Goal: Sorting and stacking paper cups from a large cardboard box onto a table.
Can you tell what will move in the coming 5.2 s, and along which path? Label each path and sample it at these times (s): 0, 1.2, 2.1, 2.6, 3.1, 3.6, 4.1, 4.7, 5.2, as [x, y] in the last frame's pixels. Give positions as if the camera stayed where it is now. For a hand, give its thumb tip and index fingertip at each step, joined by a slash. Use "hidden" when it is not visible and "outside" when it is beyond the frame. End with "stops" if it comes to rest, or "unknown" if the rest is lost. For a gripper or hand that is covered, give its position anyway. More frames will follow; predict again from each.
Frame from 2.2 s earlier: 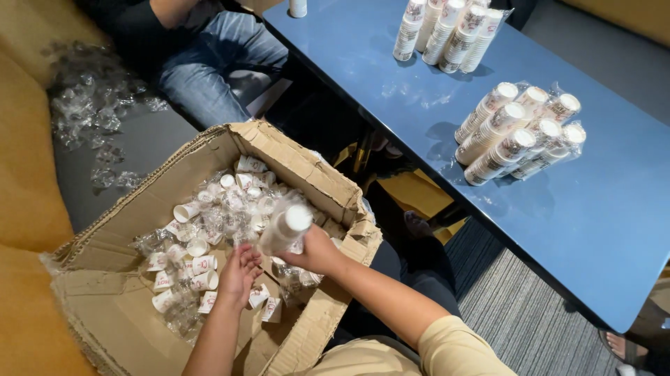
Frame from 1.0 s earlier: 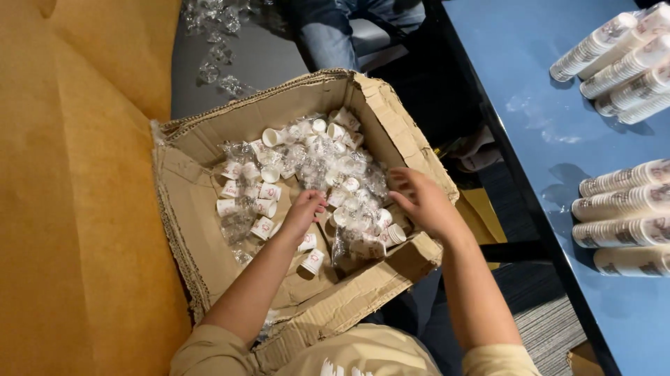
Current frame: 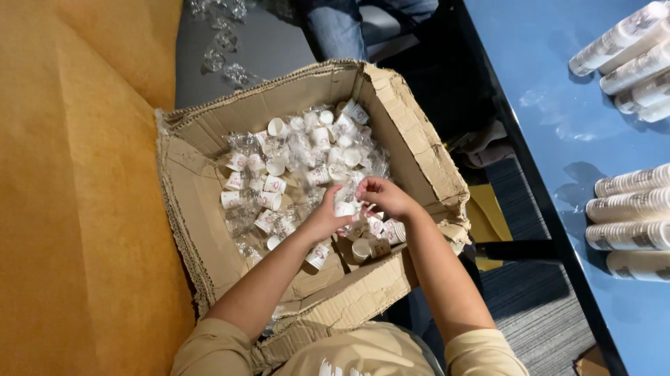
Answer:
stack of nested white paper cups: [344, 208] [348, 194] [354, 190] [346, 181] [351, 188] [341, 185] [380, 178] [374, 183] [358, 209]
left hand: [357, 218]/[344, 186] [348, 204]/[339, 192] [350, 197]/[349, 171] [347, 188]/[340, 163] [349, 196]/[345, 172] [343, 197]/[334, 174] [351, 215]/[336, 185] [337, 233]/[336, 226] [351, 207]/[351, 206]
right hand: [358, 196]/[359, 196] [365, 193]/[362, 173] [342, 214]/[334, 208] [394, 190]/[396, 185] [368, 176]/[375, 186] [367, 165]/[366, 166] [371, 184]/[385, 167] [369, 190]/[382, 170] [360, 226]/[360, 204]

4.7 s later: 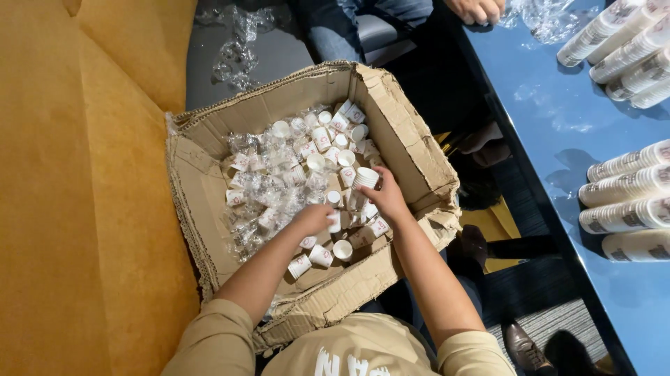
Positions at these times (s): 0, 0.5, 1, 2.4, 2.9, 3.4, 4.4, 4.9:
stack of nested white paper cups: [365, 181] [349, 206] [361, 187] [355, 196] [360, 194] [354, 207] [367, 187] [362, 198]
left hand: [332, 231]/[332, 225] [343, 204]/[343, 203] [338, 216]/[330, 215] [298, 206]/[291, 211] [319, 246]/[330, 227] [348, 196]/[343, 167] [333, 231]/[331, 213] [342, 216]/[346, 208]
right hand: [360, 187]/[373, 168] [352, 222]/[351, 200] [353, 196]/[360, 179] [351, 201]/[359, 184] [354, 210]/[364, 181] [356, 223]/[358, 195] [360, 199]/[374, 172] [358, 212]/[366, 186]

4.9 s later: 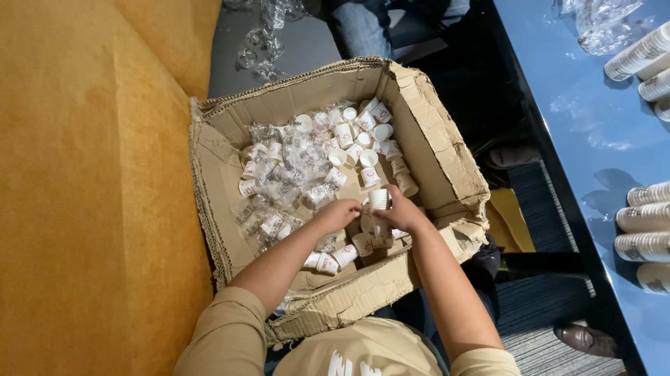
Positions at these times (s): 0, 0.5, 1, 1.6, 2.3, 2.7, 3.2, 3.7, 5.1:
stack of nested white paper cups: [378, 201] [381, 199] [391, 190] [381, 195] [376, 193] [378, 191] [361, 215] [374, 202] [362, 222]
crumpled clear plastic wrap: [296, 167] [332, 209] [333, 247] [333, 247] [333, 247] [333, 247] [333, 247] [333, 247] hidden
left hand: [355, 216]/[359, 209] [331, 183]/[336, 175] [315, 203]/[309, 177] [345, 208]/[346, 203] [340, 194]/[338, 196] [334, 218]/[337, 214] [353, 201]/[355, 169] [277, 171]/[256, 162] [349, 214]/[358, 197]
right hand: [374, 214]/[383, 188] [376, 214]/[386, 188] [384, 200]/[401, 180] [377, 208]/[387, 177] [372, 213]/[381, 174] [372, 208]/[386, 171] [365, 234]/[364, 188] [374, 222]/[379, 182] [368, 243]/[359, 200]

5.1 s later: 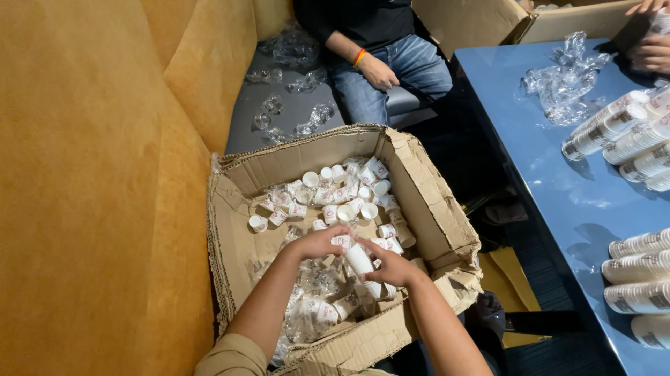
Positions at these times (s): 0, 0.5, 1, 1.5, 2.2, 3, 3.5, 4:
stack of nested white paper cups: [358, 259] [364, 253] [365, 252] [365, 253] [364, 252] [374, 241] [371, 241] [352, 245]
white paper cup with red print: [258, 223] [258, 223] [256, 223] [253, 210] hidden hidden hidden hidden
left hand: [346, 252]/[355, 235] [355, 244]/[356, 244] [277, 212]/[278, 216] [269, 211]/[260, 208] [267, 198]/[251, 195] [358, 225]/[356, 219] [349, 210]/[341, 203] [343, 237]/[339, 242]
right hand: [364, 280]/[355, 238] [365, 273]/[368, 224] [366, 274]/[364, 230] [367, 275]/[365, 229] [364, 273]/[363, 230] [370, 260]/[381, 220] [367, 262]/[378, 219] [357, 274]/[355, 223]

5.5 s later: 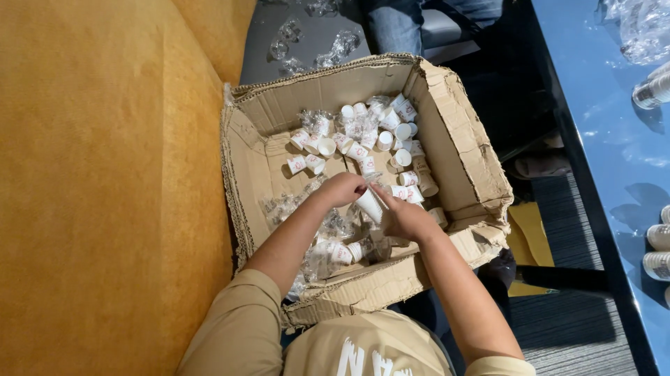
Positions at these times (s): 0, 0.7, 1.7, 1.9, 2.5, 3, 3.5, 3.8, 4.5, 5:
stack of nested white paper cups: [370, 205] [408, 170] [378, 193] [377, 193] [373, 192] [373, 188] [411, 173] [436, 172] stops
left hand: [356, 196]/[358, 194] [356, 257]/[355, 246] [367, 179]/[366, 162] [368, 183]/[367, 167] [373, 174]/[364, 160] [360, 161]/[360, 153] [333, 145]/[311, 129] [358, 193]/[361, 180] [370, 172]/[374, 169] [378, 190]/[378, 191]
right hand: [389, 235]/[372, 184] [396, 196]/[426, 154] [388, 226]/[387, 173] [387, 228]/[386, 174] [384, 227]/[381, 176] [383, 224]/[383, 172] [395, 196]/[441, 153] [421, 180]/[481, 159] stops

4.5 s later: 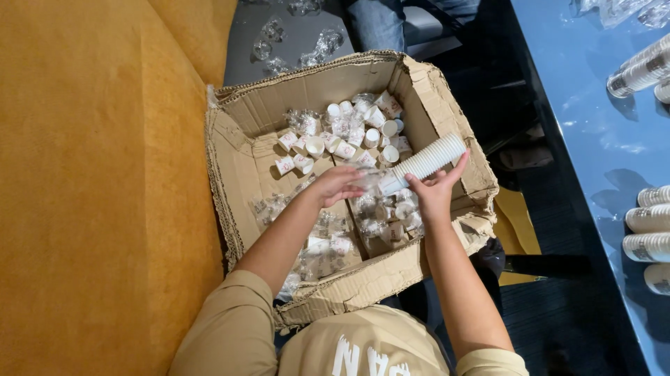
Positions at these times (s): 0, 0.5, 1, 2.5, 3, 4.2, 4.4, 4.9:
stack of nested white paper cups: [424, 164] [425, 165] [422, 164] [423, 168] [417, 167] stops
left hand: [360, 171]/[364, 168] [369, 188]/[369, 189] [380, 190]/[380, 178] [375, 180]/[374, 167] [375, 176]/[378, 169] [382, 193]/[383, 166] [384, 190]/[380, 170] [390, 211]/[388, 178]
right hand: [409, 176]/[469, 151] [409, 175]/[473, 151] [406, 176]/[466, 150] [412, 176]/[468, 157] [413, 176]/[453, 155] [400, 186]/[441, 151] stops

